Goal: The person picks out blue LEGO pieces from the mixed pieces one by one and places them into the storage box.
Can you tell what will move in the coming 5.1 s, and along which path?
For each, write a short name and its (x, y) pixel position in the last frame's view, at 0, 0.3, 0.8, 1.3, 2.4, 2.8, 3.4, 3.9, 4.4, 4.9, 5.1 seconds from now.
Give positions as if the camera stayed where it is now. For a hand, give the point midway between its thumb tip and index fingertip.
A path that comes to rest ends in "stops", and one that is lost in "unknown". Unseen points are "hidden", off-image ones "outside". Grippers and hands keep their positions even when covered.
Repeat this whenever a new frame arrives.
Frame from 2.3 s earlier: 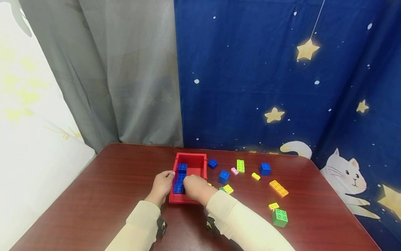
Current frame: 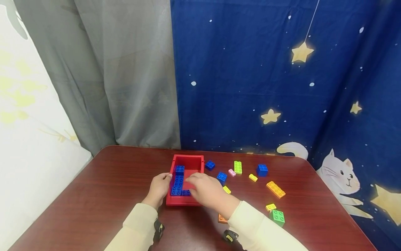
right hand: (183, 187) (190, 185) (205, 181) (218, 177) (253, 168) (259, 168) (259, 169) stops

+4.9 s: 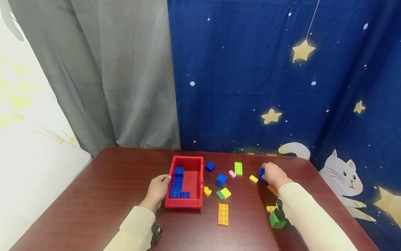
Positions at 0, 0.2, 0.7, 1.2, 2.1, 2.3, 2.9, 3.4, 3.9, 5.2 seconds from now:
tall blue square LEGO brick: (262, 175) (262, 176) (263, 177) (263, 176) (255, 168) (250, 167) (235, 168) (224, 170) (208, 172) (188, 180)
right hand: (260, 173) (260, 173) (260, 174) (261, 172) (252, 166) (248, 166) (234, 168) (222, 170) (206, 173) (184, 180)

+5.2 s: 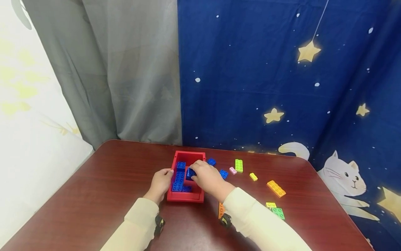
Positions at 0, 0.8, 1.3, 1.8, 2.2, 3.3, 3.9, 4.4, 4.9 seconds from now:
tall blue square LEGO brick: (191, 174) (189, 178) (187, 180) stops
right hand: (186, 174) (185, 179) (183, 181) (183, 182) (182, 182) (180, 182) (179, 181) (179, 180) (182, 173)

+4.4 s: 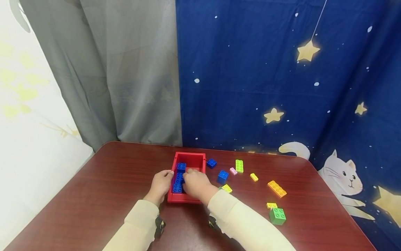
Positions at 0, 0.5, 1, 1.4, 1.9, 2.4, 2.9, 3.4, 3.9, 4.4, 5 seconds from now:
right hand: (179, 182) (182, 174) (198, 166) (208, 166) (216, 168) (218, 172) (219, 175) (219, 176) (219, 177) (219, 177) (218, 173)

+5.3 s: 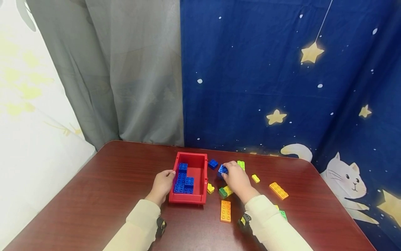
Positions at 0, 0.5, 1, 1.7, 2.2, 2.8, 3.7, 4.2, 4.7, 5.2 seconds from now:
tall blue square LEGO brick: (222, 172) (221, 165) (212, 162) (202, 163) (198, 166) (193, 168) (190, 171) (189, 172) stops
right hand: (219, 171) (217, 166) (208, 162) (198, 164) (194, 166) (188, 168) (187, 170) (185, 173) stops

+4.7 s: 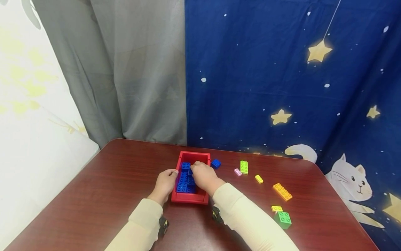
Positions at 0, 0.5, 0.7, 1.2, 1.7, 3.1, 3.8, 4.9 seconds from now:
right hand: (188, 173) (187, 174) (187, 174) (187, 174) (187, 174) (199, 159) (216, 158) (215, 159)

